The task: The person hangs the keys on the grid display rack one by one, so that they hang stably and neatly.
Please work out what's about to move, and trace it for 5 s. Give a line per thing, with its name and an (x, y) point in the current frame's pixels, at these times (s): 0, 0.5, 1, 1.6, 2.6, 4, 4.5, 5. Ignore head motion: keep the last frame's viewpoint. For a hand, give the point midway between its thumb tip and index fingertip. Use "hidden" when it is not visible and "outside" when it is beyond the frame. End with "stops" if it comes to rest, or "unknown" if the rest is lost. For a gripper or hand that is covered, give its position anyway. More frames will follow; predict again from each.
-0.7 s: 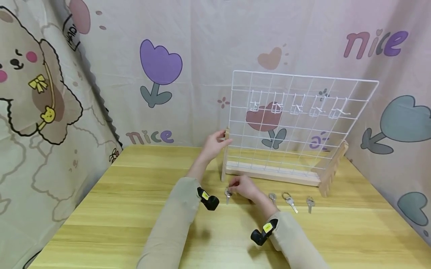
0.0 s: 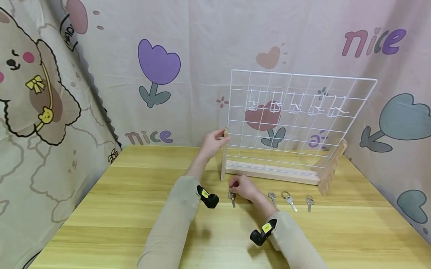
silver key with small ring: (232, 198) (234, 199) (242, 177) (248, 157) (252, 122) (252, 115) stops
right hand: (226, 191) (228, 190) (238, 172) (245, 149) (252, 110) (255, 119) (258, 154) (253, 176)

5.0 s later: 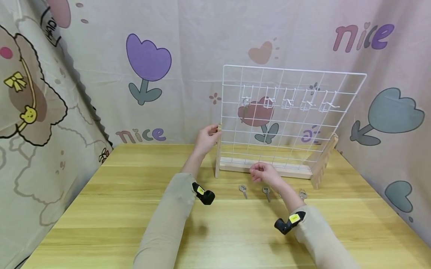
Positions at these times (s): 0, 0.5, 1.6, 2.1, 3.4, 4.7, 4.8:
silver key with small ring: (243, 191) (243, 191) (242, 191) (239, 189) (239, 190) (253, 170) (256, 166)
right hand: (247, 172) (240, 185) (237, 192) (234, 190) (232, 188) (249, 165) (252, 161)

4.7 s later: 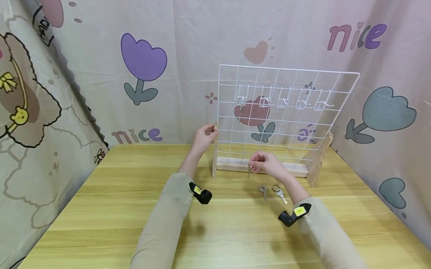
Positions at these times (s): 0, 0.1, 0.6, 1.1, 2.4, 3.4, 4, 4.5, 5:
silver key with small ring: (250, 170) (252, 165) (259, 147) (264, 129) (265, 113) stops
right hand: (246, 164) (249, 160) (258, 137) (262, 120) (266, 101) (263, 111) (262, 137) (260, 163) (261, 184)

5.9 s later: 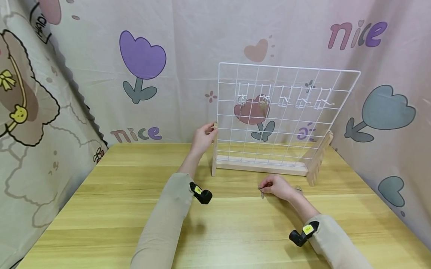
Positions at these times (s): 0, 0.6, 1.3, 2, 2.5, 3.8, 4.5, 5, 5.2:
silver key with small ring: (262, 192) (261, 190) (261, 177) (274, 145) (282, 132) (282, 112) stops
right hand: (258, 191) (258, 187) (260, 174) (274, 136) (282, 120) (283, 105) (285, 141) (277, 173) (275, 180)

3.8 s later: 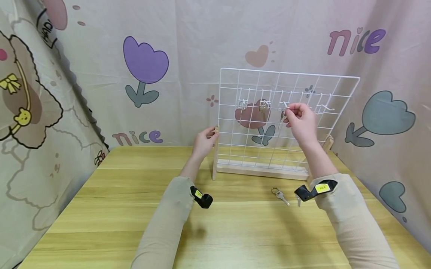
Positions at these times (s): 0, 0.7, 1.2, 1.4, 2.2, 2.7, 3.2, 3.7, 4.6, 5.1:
silver key with large ring: (280, 196) (280, 196) (280, 196) (280, 196) (279, 195) (277, 193) (277, 194) (277, 194) (288, 169) (299, 153)
right hand: (284, 109) (286, 145) (277, 176) (275, 183) (270, 190) (270, 193) (271, 191) (270, 188) (288, 163) (300, 145)

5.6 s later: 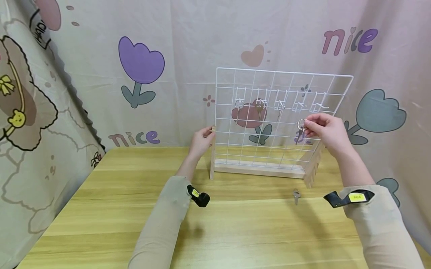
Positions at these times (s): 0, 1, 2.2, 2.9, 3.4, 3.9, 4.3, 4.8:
silver key with large ring: (300, 131) (299, 118) stops
silver key with small ring: (296, 197) (296, 197) (296, 197) (296, 197) (296, 196) (296, 196) (299, 185) (311, 156)
right hand: (302, 122) (301, 108) (300, 157) (296, 187) (295, 192) (296, 192) (298, 180) (314, 149)

